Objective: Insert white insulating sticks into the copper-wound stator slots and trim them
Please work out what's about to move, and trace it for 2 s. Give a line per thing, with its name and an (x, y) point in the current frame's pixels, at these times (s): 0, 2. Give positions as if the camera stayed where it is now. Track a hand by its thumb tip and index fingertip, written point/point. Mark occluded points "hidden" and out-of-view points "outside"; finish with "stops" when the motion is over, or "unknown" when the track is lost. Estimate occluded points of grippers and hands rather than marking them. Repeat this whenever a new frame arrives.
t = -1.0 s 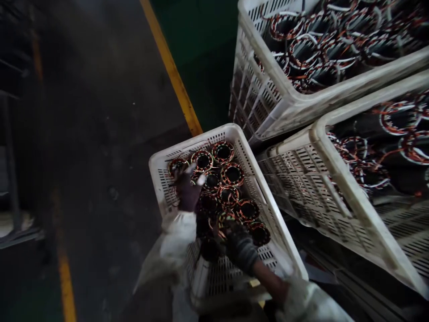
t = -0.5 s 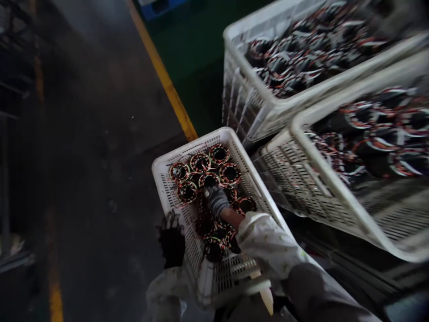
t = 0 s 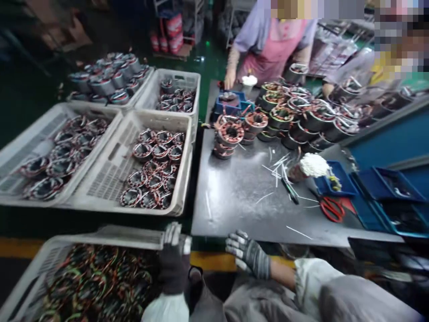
right hand: (234, 261)/(223, 250) (259, 175)/(255, 167)

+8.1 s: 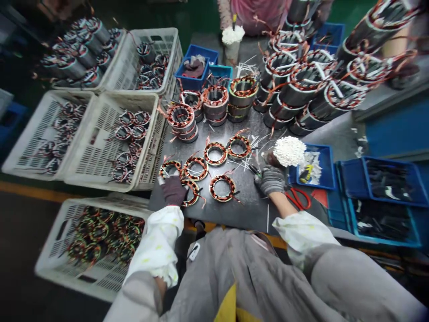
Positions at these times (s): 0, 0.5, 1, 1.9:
green and black marker pen: (257, 172) (209, 210) (204, 204) (197, 195)
left hand: (185, 185)/(176, 174) (199, 223)/(196, 216) (150, 188)/(151, 189) (160, 183)/(156, 181)

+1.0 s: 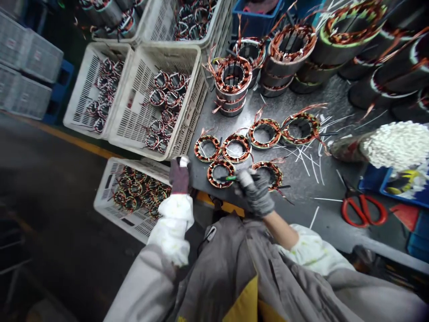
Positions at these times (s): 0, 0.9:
green and black marker pen: (243, 188) (233, 176)

